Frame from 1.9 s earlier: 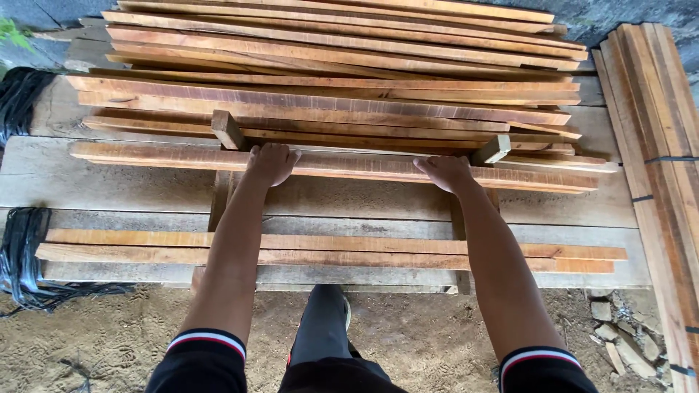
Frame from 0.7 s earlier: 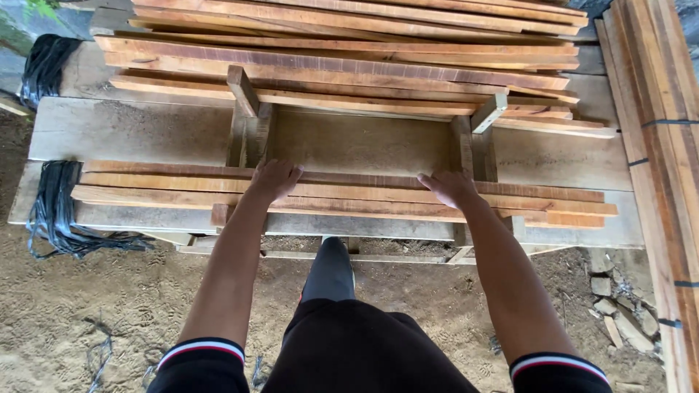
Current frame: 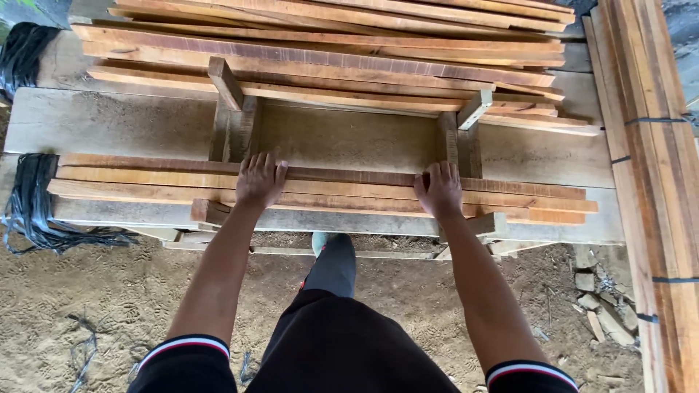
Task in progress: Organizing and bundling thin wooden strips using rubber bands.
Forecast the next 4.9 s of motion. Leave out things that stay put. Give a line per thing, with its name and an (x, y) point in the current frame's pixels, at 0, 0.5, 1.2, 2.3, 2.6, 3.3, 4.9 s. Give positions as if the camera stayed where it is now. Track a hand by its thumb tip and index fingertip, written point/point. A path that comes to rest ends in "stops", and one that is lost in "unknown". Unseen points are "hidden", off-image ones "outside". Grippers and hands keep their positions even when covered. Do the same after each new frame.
bunch of long reddish-brown wooden strips: (330, 176) (335, 175) (334, 177) (347, 182) (320, 178) (312, 182) (301, 178)
left hand: (283, 164)/(275, 157) (284, 162)/(278, 169) (288, 166)/(279, 171) (204, 165)/(198, 165) (185, 164)/(175, 162) (173, 164)/(170, 165) (35, 158)/(80, 144)
right hand: (418, 178)/(428, 174) (423, 177)/(431, 176) (420, 177)/(428, 177) (295, 180)/(320, 178) (239, 171)/(268, 168) (231, 171)/(260, 173) (233, 171)/(256, 161)

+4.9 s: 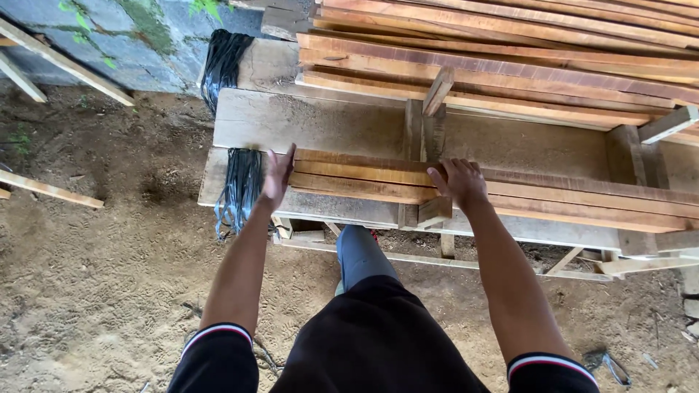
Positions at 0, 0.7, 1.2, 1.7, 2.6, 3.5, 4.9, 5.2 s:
left hand: (265, 151)/(285, 140) (315, 147)/(313, 152) (324, 153)/(321, 150) (341, 158)/(329, 159) (335, 154)/(332, 156) (275, 156)/(281, 149) (247, 171)/(248, 171) (242, 165)/(245, 168)
right hand: (431, 171)/(443, 162) (437, 165)/(447, 165) (439, 164)/(447, 165) (423, 156)/(427, 165) (377, 155)/(386, 161) (368, 163)/(386, 161) stops

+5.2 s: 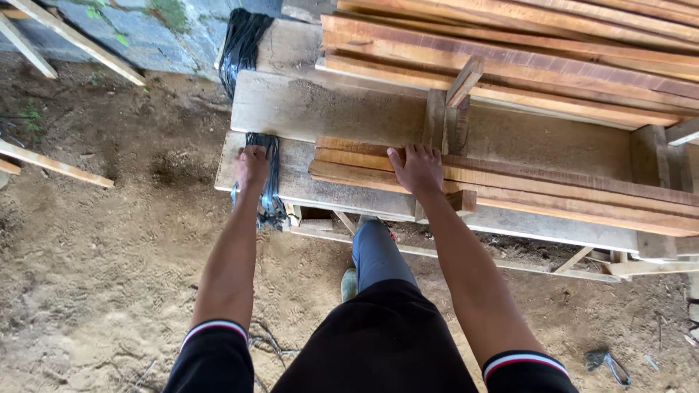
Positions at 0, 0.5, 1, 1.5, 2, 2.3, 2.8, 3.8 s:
black rubber tie strap: (257, 153) (261, 90) (359, 164) (463, 188) (536, 221) (571, 258) (607, 271) (551, 212)
left hand: (261, 150)/(263, 153) (260, 92)/(267, 98) (366, 131)/(364, 111) (442, 142)/(443, 123) (438, 159)/(438, 153) (450, 198)/(449, 194) (593, 253)/(589, 246) (425, 162)/(425, 157)
right hand: (391, 151)/(406, 150) (393, 150)/(404, 146) (365, 173)/(359, 167) (450, 196)/(441, 213) (617, 280)/(607, 288) (669, 302)/(658, 305) (597, 272)/(598, 239) (647, 248)/(637, 240)

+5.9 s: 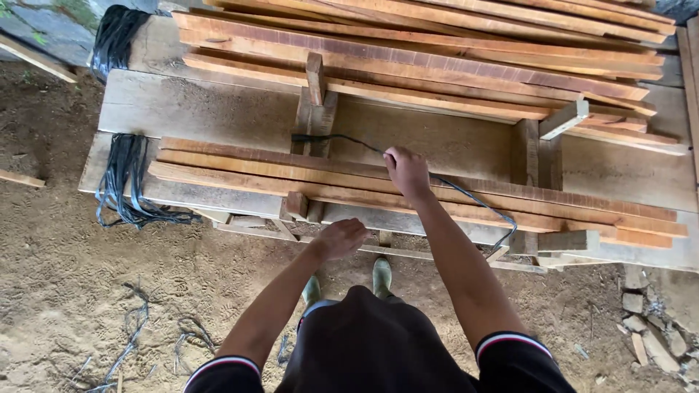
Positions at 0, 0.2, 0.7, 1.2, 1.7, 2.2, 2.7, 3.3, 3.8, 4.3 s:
black rubber tie strap: (428, 175) (430, 174) (387, 163) (377, 152) (358, 185) (339, 232) (330, 191) (345, 173) (341, 170) (348, 166)
left hand: (365, 233)/(363, 232) (361, 230)/(369, 216) (369, 221)/(362, 212) (357, 215)/(356, 206) (343, 227)/(352, 226) (335, 231)/(344, 225) (329, 230)/(322, 235) (352, 141)/(352, 149) (348, 146)/(350, 138) (347, 144)/(345, 142)
right hand: (386, 154)/(388, 155) (386, 155)/(385, 154) (388, 160)/(386, 161) (365, 155)/(375, 155) (356, 163)/(358, 157) (350, 173)/(342, 169) (362, 159)/(357, 157) (360, 137)/(354, 140) (355, 136)/(348, 141) (363, 145)/(352, 143)

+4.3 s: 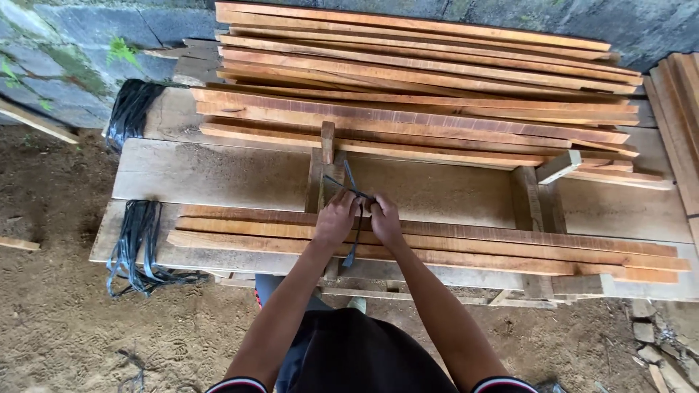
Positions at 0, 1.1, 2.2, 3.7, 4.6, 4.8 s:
left hand: (358, 201)/(355, 199) (358, 202)/(354, 208) (358, 205)/(352, 223) (359, 196)/(362, 187) (333, 204)/(331, 214) (344, 183)/(344, 193)
right hand: (374, 201)/(363, 199) (367, 199)/(362, 196) (371, 201)/(365, 195) (369, 196)/(367, 184) (383, 182)/(385, 187) (374, 174)/(370, 182)

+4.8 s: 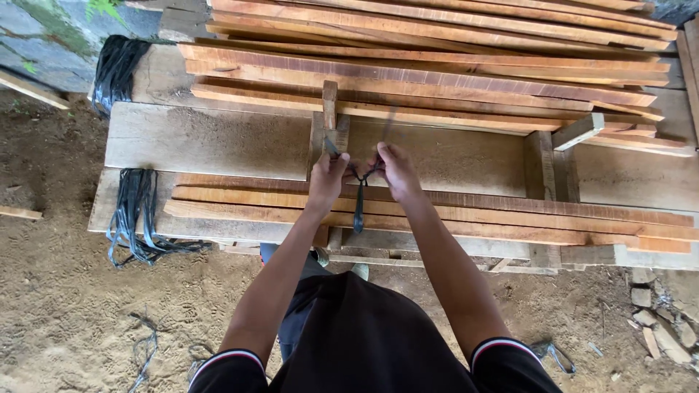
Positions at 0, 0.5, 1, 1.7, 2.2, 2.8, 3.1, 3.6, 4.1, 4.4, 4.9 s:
left hand: (347, 151)/(348, 162) (351, 172)/(357, 186) (350, 168)/(357, 174) (362, 178)/(368, 185) (363, 179)/(365, 189) (350, 163)/(358, 168) (348, 165)/(354, 169) (356, 169)/(363, 174) (356, 172)/(362, 180) (355, 168)/(363, 174) (355, 169)/(365, 176)
right hand: (379, 142)/(375, 150) (379, 138)/(383, 145) (362, 147)/(363, 158) (363, 156)/(362, 163) (359, 168)/(362, 166) (371, 153)/(366, 161) (373, 151)/(370, 160) (356, 158)/(360, 174) (350, 162)/(355, 167) (357, 165)/(362, 165) (360, 161)/(359, 169)

